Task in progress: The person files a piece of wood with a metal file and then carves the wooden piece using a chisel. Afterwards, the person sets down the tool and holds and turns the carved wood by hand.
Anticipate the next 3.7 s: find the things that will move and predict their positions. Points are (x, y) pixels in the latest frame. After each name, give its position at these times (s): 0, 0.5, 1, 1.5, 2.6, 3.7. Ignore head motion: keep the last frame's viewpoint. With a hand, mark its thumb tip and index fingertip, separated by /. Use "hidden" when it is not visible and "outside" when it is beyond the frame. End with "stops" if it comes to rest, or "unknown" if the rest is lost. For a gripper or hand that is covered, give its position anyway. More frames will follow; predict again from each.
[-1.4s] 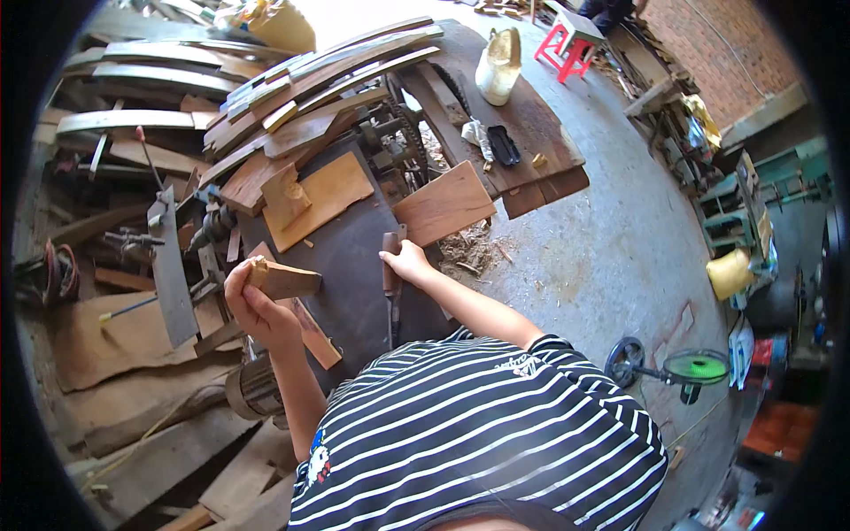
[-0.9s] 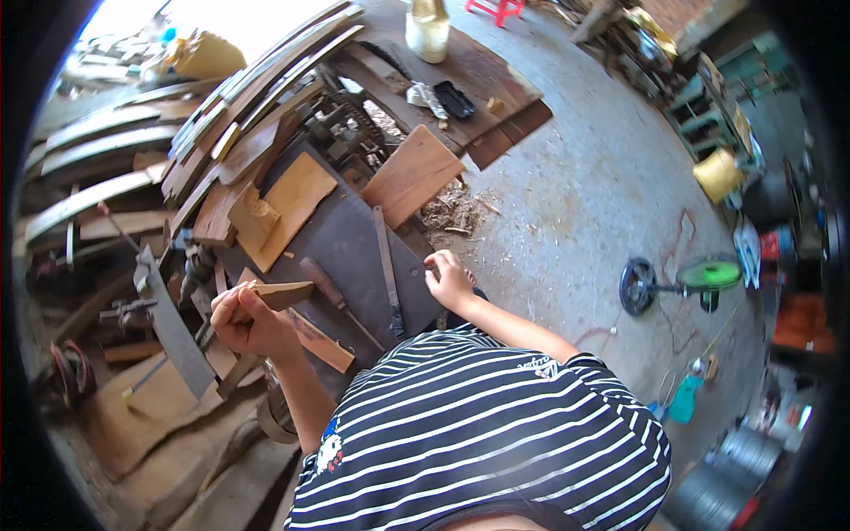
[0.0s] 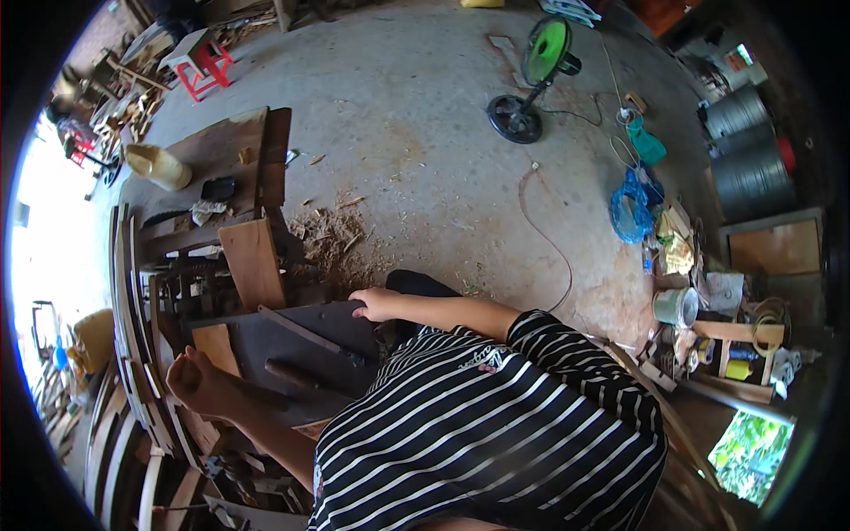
tapered light wooden piece: (247, 392) (247, 393) (241, 409) (255, 458) (309, 505) (257, 484)
left hand: (188, 350)/(182, 359) (179, 349)/(177, 359) (174, 390)/(174, 404) (232, 486)/(236, 498) (366, 517)/(341, 527) (222, 472)/(222, 496)
right hand: (352, 317)/(350, 300) (351, 317)/(366, 304) (353, 314)/(369, 305) (362, 305)/(374, 296) (246, 392)/(244, 389) (338, 245)/(338, 245)

